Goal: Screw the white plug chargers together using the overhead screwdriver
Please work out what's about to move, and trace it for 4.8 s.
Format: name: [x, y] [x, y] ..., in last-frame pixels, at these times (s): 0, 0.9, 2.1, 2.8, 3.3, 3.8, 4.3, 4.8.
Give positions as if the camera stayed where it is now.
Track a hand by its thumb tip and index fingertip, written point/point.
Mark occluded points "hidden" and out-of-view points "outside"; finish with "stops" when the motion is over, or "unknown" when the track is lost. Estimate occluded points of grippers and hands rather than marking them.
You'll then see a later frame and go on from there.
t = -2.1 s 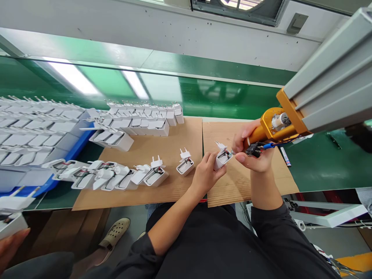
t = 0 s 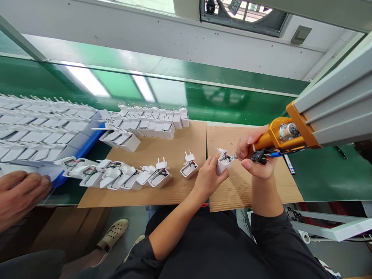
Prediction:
orange and silver overhead screwdriver: [292, 131] [285, 120] [285, 119] [280, 114] [260, 132] [267, 124] [295, 126] [291, 126]
white plug charger: [224, 163] [217, 168] [216, 162] [181, 156] stops
left hand: [225, 169]/[223, 160] [222, 174]/[219, 163] [216, 167]/[215, 155] [173, 146]/[167, 138] outside [121, 127]/[121, 123] [233, 170]/[230, 163] [234, 175]/[230, 160]
right hand: [238, 165]/[251, 142] [241, 160]/[248, 136] [245, 151]/[252, 128] [245, 147]/[254, 122] [246, 146]/[255, 120] [247, 147]/[254, 121] [265, 156]/[267, 134] [260, 160]/[261, 135]

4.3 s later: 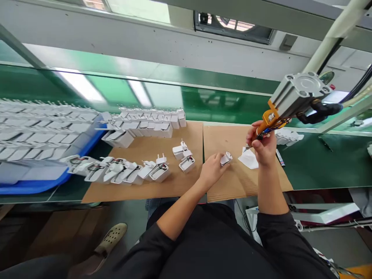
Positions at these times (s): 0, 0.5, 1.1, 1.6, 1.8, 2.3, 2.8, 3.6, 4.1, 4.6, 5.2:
left hand: [228, 164]/[225, 158] [229, 168]/[225, 154] [227, 163]/[225, 153] [227, 164]/[225, 155] [227, 164]/[225, 154] [228, 164]/[225, 154] [228, 164]/[225, 155] [227, 163]/[225, 156] [227, 163]/[225, 155] [223, 164]/[222, 156] [221, 167]/[220, 155]
right hand: [251, 143]/[253, 125] [246, 145]/[248, 126] [235, 150]/[242, 130] [234, 150]/[242, 130] [234, 150]/[242, 132] [234, 147]/[241, 130] [233, 149]/[242, 132] [233, 149]/[241, 131] [234, 149]/[242, 132] [232, 152]/[241, 133] [241, 150]/[247, 131]

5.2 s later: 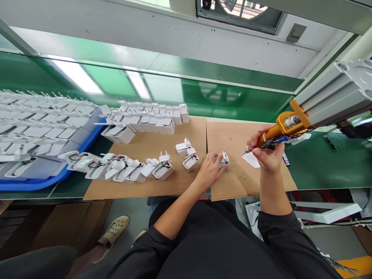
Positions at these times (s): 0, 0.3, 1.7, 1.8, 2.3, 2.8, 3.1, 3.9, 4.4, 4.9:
orange and silver overhead screwdriver: [294, 122] [295, 121] [285, 115] [285, 115] [283, 112] [279, 111] [277, 112] [284, 121] [286, 128] [286, 127]
white plug charger: [223, 160] [225, 162] [201, 148] stops
white plug charger: hidden hidden hidden hidden hidden hidden hidden [223, 136] [230, 160] [230, 160]
left hand: [225, 166]/[224, 153] [225, 166]/[225, 155] [176, 126]/[166, 112] [174, 125]/[165, 113] [177, 129]/[177, 124] [175, 127]/[175, 122] [176, 127]/[175, 123] [219, 140]/[221, 132] [229, 163]/[228, 157] [230, 164]/[230, 155]
right hand: [252, 152]/[259, 131] [252, 152]/[259, 133] [250, 142]/[259, 126] [249, 142]/[259, 126] [247, 140]/[258, 123] [245, 140]/[255, 124] [245, 139]/[255, 122] [257, 145]/[264, 129] [262, 153]/[267, 135] [259, 151]/[266, 134]

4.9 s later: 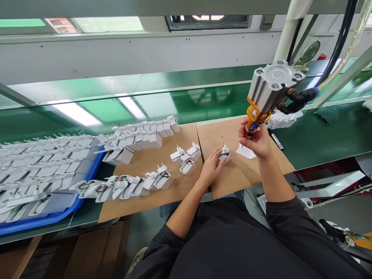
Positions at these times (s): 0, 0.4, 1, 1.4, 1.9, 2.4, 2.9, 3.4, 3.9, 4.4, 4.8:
orange and silver overhead screwdriver: [256, 113] [253, 114] [249, 116] [247, 115] [247, 115] [248, 115] [240, 102] [243, 96] [243, 106] stops
white plug charger: [224, 156] [226, 156] [225, 156] [225, 155] [225, 155] [224, 155] [219, 155] [220, 154] [221, 150] stops
left hand: [225, 159]/[224, 151] [229, 162]/[225, 152] [228, 162]/[225, 152] [228, 162]/[225, 152] [228, 161]/[224, 151] [227, 161]/[224, 151] [223, 161]/[219, 150] [223, 158]/[219, 148] [226, 155]/[221, 145] stops
right hand: [238, 141]/[242, 124] [234, 147]/[237, 128] [228, 151]/[232, 130] [228, 150]/[230, 129] [228, 148]/[231, 129] [228, 148]/[230, 129] [222, 137]/[226, 121] [225, 124]/[231, 112] [220, 139]/[225, 123] stops

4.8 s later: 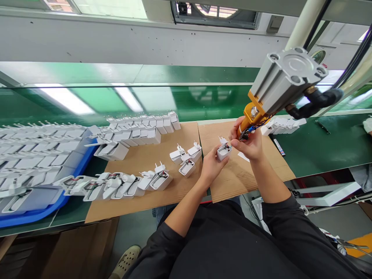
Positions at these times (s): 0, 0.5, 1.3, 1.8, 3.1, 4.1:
orange and silver overhead screwdriver: [256, 109] [255, 110] [252, 94] [252, 78] stops
white plug charger: [223, 151] [221, 151] [221, 157] [222, 159] [224, 159] [221, 160]
white wiping cloth: [244, 157] [244, 157] [244, 157] [247, 152] [227, 166] [237, 175]
left hand: [227, 158]/[223, 146] [225, 157]/[221, 146] [223, 163]/[220, 153] [224, 164]/[221, 154] [219, 164]/[223, 151] [222, 161]/[219, 152]
right hand: [228, 144]/[234, 127] [228, 144]/[234, 126] [232, 120]/[238, 107] [245, 148]/[248, 134] [229, 157]/[231, 162] [235, 163]/[237, 168]

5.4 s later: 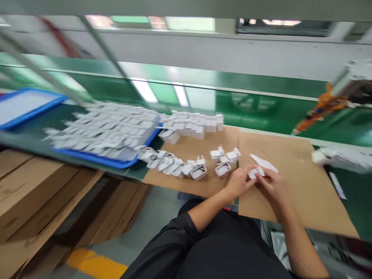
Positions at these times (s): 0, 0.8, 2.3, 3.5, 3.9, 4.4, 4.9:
white plug charger: [254, 173] [240, 176] [237, 177] stops
left hand: [256, 178]/[258, 167] [238, 184]/[239, 173] [232, 161]/[227, 158] [219, 174]/[214, 167] stops
right hand: [257, 174]/[255, 167] [238, 153]/[237, 147] [232, 157]/[233, 152] [235, 159]/[233, 152] [219, 160]/[226, 158] [228, 171]/[222, 172] [227, 172]/[222, 174]

